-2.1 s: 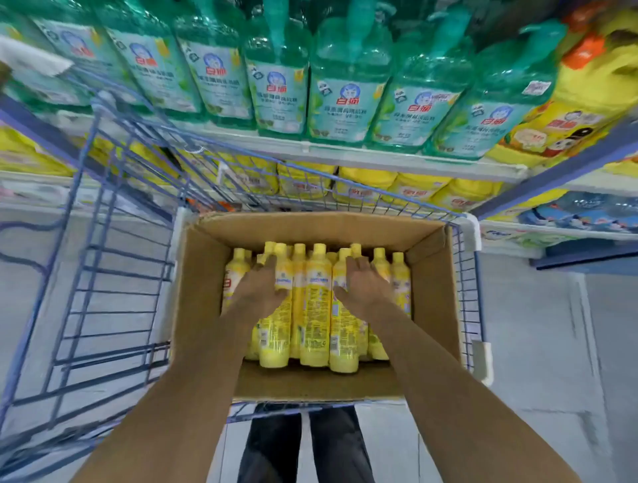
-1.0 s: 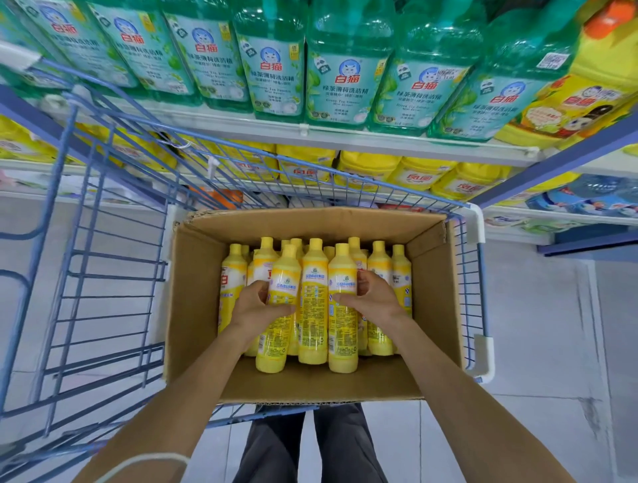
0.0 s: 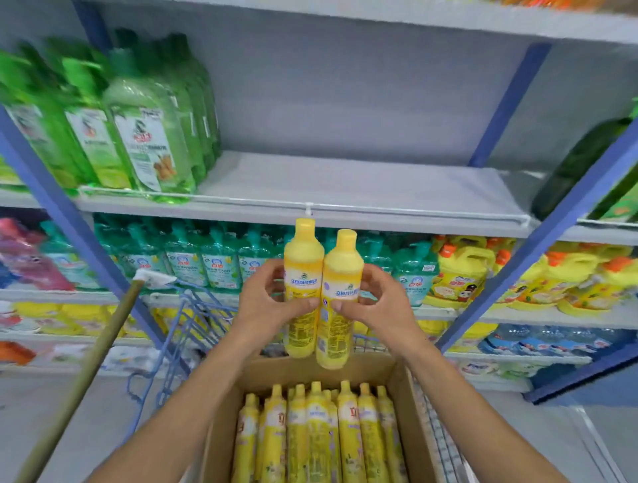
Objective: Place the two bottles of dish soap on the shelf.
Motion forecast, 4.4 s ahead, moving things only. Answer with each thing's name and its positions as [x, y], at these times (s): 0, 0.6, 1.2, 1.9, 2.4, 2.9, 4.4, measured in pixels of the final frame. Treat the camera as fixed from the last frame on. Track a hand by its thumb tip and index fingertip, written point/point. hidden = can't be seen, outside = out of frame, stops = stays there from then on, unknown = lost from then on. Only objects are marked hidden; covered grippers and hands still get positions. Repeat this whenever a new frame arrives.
yellow dish soap bottle: [302, 290] [330, 151] [304, 113] [293, 137] [298, 138] [299, 140] [307, 112]
yellow dish soap bottle: [339, 300] [372, 161] [337, 124] [322, 135] [328, 137] [328, 139] [330, 113]
left hand: [317, 298]/[299, 266] [344, 169]/[321, 135] [316, 130]/[297, 106] [308, 165]/[290, 140] [308, 167]/[295, 147] [307, 172]/[296, 150] [311, 155]/[304, 143]
right hand: [334, 302]/[347, 269] [365, 168]/[373, 134] [331, 132]/[342, 107] [306, 163]/[328, 147] [318, 165]/[332, 147] [323, 168]/[334, 149] [321, 153]/[331, 145]

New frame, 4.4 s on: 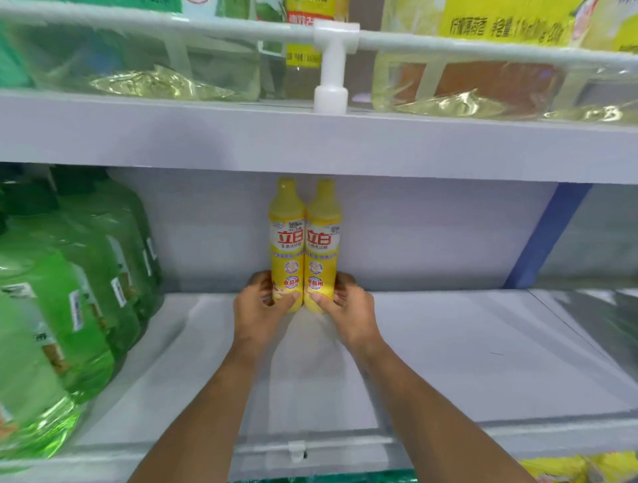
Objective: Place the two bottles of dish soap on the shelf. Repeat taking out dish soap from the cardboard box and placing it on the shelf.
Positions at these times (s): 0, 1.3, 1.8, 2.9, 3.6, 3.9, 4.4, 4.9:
yellow dish soap bottle: [287, 246] [288, 224] stops
yellow dish soap bottle: [322, 246] [321, 226] stops
left hand: [296, 299]/[285, 281] [285, 414]/[247, 365] outside outside outside outside outside [334, 404]/[302, 315]
right hand: [312, 295]/[325, 279] [333, 388]/[348, 336] outside outside outside outside outside [377, 386]/[390, 311]

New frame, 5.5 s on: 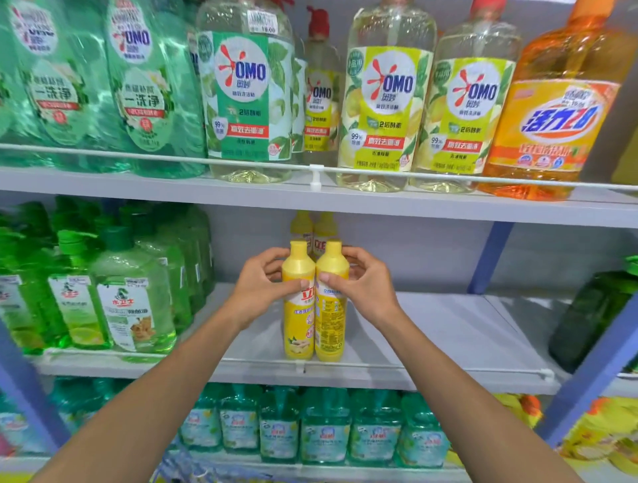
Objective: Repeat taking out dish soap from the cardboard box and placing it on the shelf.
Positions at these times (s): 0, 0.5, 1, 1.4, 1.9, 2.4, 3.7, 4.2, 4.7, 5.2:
yellow dish soap bottle: [299, 301] [298, 301] [296, 301] [296, 300] [295, 301] [296, 298] [299, 265] stops
yellow dish soap bottle: [331, 302] [331, 302] [328, 302] [327, 303] [327, 302] [328, 300] [325, 266] stops
left hand: [306, 286]/[297, 259] [312, 314]/[295, 285] [307, 312]/[290, 287] [305, 317]/[293, 288] [306, 317]/[291, 292] [308, 329]/[291, 309] [310, 295]/[293, 285] [309, 295]/[294, 283] [301, 335]/[283, 323] [305, 426]/[286, 389]
right hand: [321, 278]/[337, 254] [323, 290]/[344, 274] [321, 303]/[334, 283] [321, 308]/[330, 289] [318, 312]/[337, 290] [315, 333]/[332, 311] [311, 297]/[324, 291] [311, 297]/[323, 291] [323, 328]/[337, 310] [327, 418]/[345, 375]

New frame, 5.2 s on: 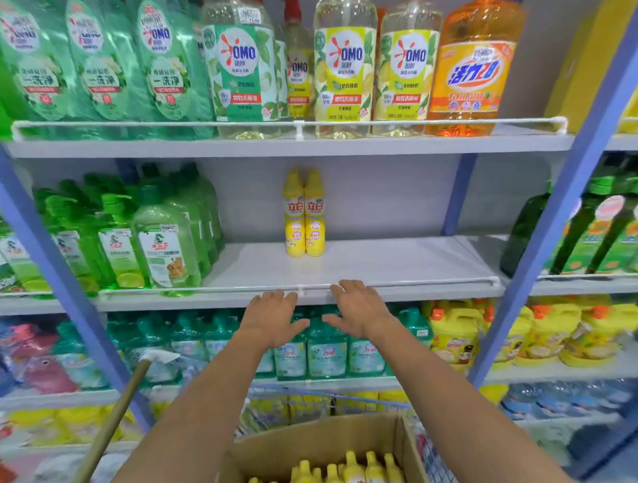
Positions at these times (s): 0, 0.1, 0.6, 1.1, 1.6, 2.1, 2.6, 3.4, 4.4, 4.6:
yellow dish soap bottle: [305, 475] [305, 475] [305, 475] [305, 475] [308, 451] [304, 465] [301, 471] [264, 344] [300, 216] [298, 215]
yellow dish soap bottle: [353, 471] [353, 471] [353, 471] [353, 471] [334, 447] [333, 468] [328, 478] [288, 348] [322, 218] [320, 217]
left hand: [308, 320]/[291, 301] [305, 351]/[290, 325] outside/[275, 475] outside outside/[300, 482] outside outside [299, 339]/[281, 320] [306, 221]/[293, 207] [309, 236]/[288, 216]
right hand: [324, 315]/[336, 289] [321, 344]/[335, 314] outside/[337, 458] outside/[361, 471] [345, 476]/[355, 463] outside/[352, 482] outside [309, 354]/[316, 321] [315, 232]/[323, 210] [316, 239]/[328, 218]

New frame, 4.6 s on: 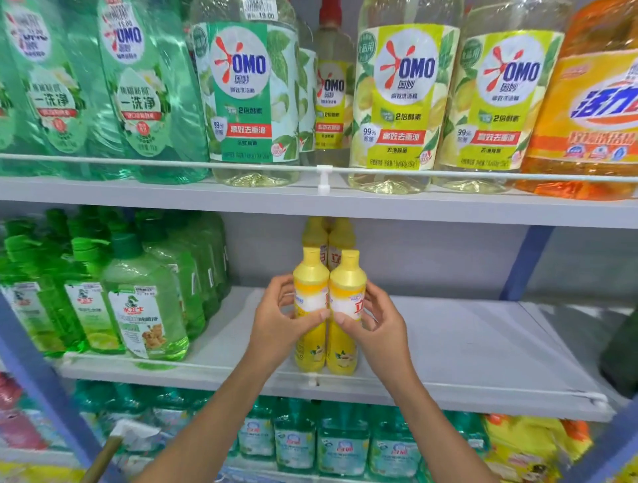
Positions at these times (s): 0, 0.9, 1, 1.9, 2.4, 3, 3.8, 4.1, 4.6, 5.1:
yellow dish soap bottle: [310, 310] [308, 310] [309, 309] [309, 298] [313, 279] stops
yellow dish soap bottle: [345, 313] [343, 313] [344, 313] [340, 300] [341, 280] stops
left hand: [328, 314]/[302, 280] [316, 336]/[304, 308] [314, 338]/[304, 313] [320, 327]/[306, 303] [323, 306]/[306, 292] [323, 306]/[307, 291] [314, 325]/[298, 299] [316, 395]/[302, 345] outside outside
right hand: [338, 317]/[356, 285] [332, 342]/[346, 308] [332, 343]/[350, 309] [330, 334]/[345, 310] [334, 313]/[345, 295] [335, 313]/[347, 294] [343, 321]/[361, 299] [341, 384]/[360, 343] outside outside

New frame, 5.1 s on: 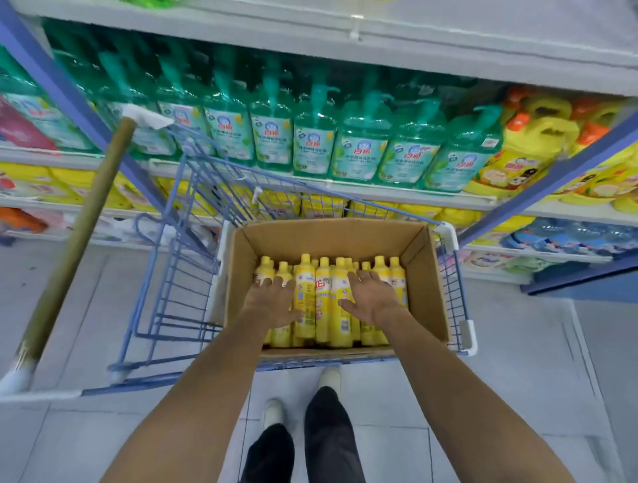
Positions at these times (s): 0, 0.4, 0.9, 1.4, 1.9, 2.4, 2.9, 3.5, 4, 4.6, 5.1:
yellow dish soap bottle: [305, 297] [305, 297] [304, 300] [307, 304] [318, 221] [376, 37] outside outside outside stops
yellow dish soap bottle: [340, 304] [340, 304] [340, 306] [336, 305] [348, 228] [433, 49] outside outside outside outside outside
left hand: [303, 311]/[290, 282] [296, 284]/[281, 266] [314, 274]/[305, 269] [318, 287]/[309, 273] [327, 212]/[325, 184] [393, 12]/outside outside outside outside outside outside
right hand: [341, 298]/[353, 273] [340, 285]/[351, 269] [333, 278]/[347, 270] [326, 280]/[337, 268] [346, 216]/[356, 190] [427, 18]/outside outside outside outside outside outside

